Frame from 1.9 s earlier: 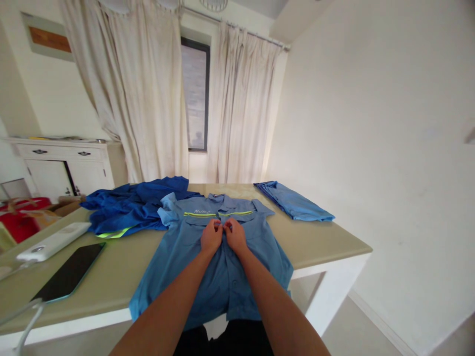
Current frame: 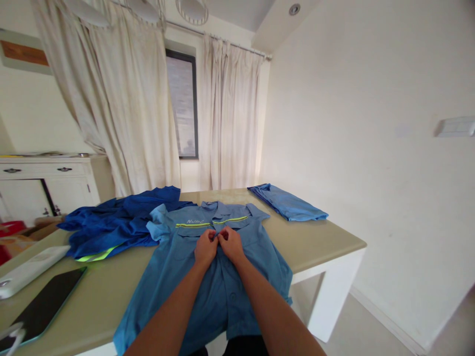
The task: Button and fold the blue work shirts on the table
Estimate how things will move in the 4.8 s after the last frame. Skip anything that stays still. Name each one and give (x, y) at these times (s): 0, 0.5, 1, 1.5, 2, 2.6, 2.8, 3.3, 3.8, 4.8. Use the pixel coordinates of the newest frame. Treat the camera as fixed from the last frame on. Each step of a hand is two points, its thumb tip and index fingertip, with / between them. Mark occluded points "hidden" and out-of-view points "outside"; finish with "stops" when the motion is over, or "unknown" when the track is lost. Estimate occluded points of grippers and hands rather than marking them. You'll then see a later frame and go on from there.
light blue work shirt with yellow stripe: (215, 262) (214, 263) (212, 263) (211, 264) (215, 257) (216, 251) stops
left hand: (216, 236)/(216, 233) (216, 236)/(214, 233) (218, 236)/(215, 230) (198, 234)/(196, 232) (215, 214)/(215, 214) (216, 210)/(221, 211) (215, 218)/(217, 217) stops
right hand: (221, 236)/(219, 236) (220, 236)/(218, 236) (221, 232)/(219, 235) (231, 232)/(232, 234) (225, 217)/(227, 212) (223, 216)/(225, 218) (226, 211)/(231, 215) (220, 217)/(220, 215) (219, 218)/(218, 219) (218, 217)/(216, 220)

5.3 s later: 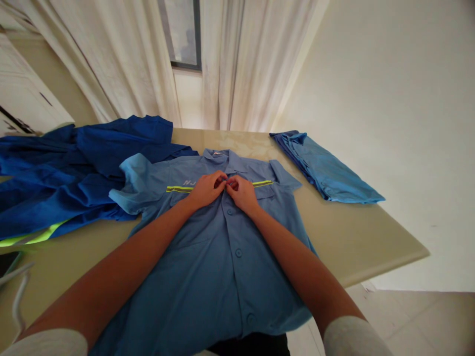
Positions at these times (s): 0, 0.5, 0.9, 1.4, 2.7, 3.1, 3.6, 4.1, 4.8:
left hand: (225, 183)/(227, 180) (224, 184)/(227, 182) (223, 185)/(225, 183) (222, 183)/(225, 181) (228, 182)/(222, 178) (230, 181)/(225, 179) (227, 189)/(229, 188) (219, 178)/(217, 181) (236, 165)/(235, 157)
right hand: (227, 186)/(225, 184) (226, 186)/(225, 185) (226, 187)/(226, 186) (225, 187)/(225, 185) (228, 182)/(224, 182) (231, 181)/(228, 181) (228, 186)/(230, 186) (222, 190)/(226, 191) (214, 207)/(225, 208)

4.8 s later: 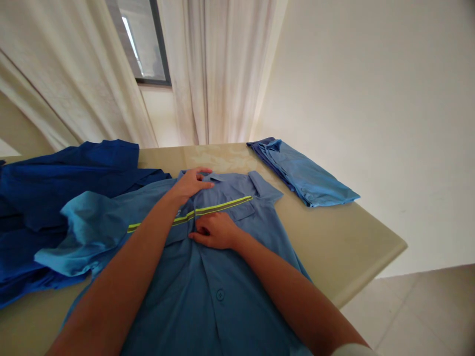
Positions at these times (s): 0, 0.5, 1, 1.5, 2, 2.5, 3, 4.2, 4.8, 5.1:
left hand: (212, 185)/(211, 175) (203, 185)/(203, 174) (204, 185)/(206, 177) (194, 190)/(196, 186) (199, 189)/(201, 189) (197, 189)/(199, 180) (180, 175)/(178, 169) (187, 182)/(185, 173) (176, 209)/(185, 195) (177, 201)/(185, 192)
right hand: (190, 239)/(204, 237) (190, 236)/(203, 237) (190, 234)/(202, 235) (190, 233)/(202, 235) (190, 233)/(202, 235) (189, 233)/(200, 234) (188, 225)/(190, 200) (185, 228)/(190, 205) (213, 203)/(207, 192) (221, 189)/(211, 174)

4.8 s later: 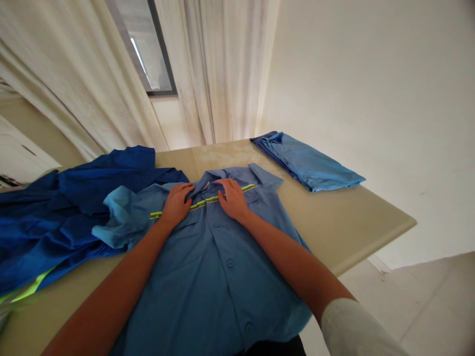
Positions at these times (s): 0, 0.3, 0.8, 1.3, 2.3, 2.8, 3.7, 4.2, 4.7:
light blue work shirt with yellow stripe: (212, 247) (216, 246) (221, 242) (219, 241) (213, 249) (209, 255) (209, 259) (207, 258) (205, 259)
left hand: (190, 199)/(197, 187) (190, 191)/(196, 184) (187, 187)/(189, 184) (190, 190)/(187, 177) (189, 192)/(195, 188) (123, 188)/(108, 198) (152, 228)/(147, 217) (157, 192)/(156, 188) (144, 204)/(150, 206)
right hand: (221, 191)/(215, 182) (227, 180)/(217, 167) (221, 172)/(209, 168) (217, 169)/(214, 167) (218, 208)/(213, 192) stops

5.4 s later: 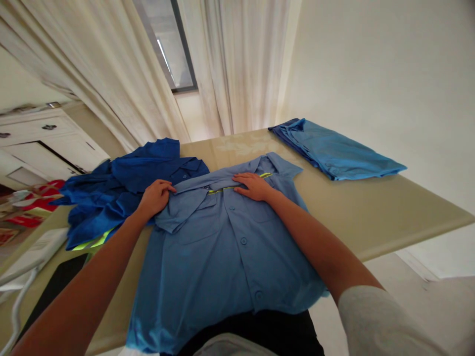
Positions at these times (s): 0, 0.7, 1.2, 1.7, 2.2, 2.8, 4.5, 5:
left hand: (170, 189)/(176, 189) (184, 180)/(185, 174) (268, 180)/(265, 171) (271, 183)/(267, 171) (256, 168)/(258, 165) (251, 169)/(254, 164) (266, 178)/(264, 169) (270, 173)/(271, 165)
right hand: (235, 189)/(232, 179) (286, 155)/(292, 160) (282, 173)/(286, 163) (303, 160)/(307, 157) (277, 183)/(263, 183) (259, 187)/(257, 180) (299, 171)/(309, 157) (301, 166)/(313, 155)

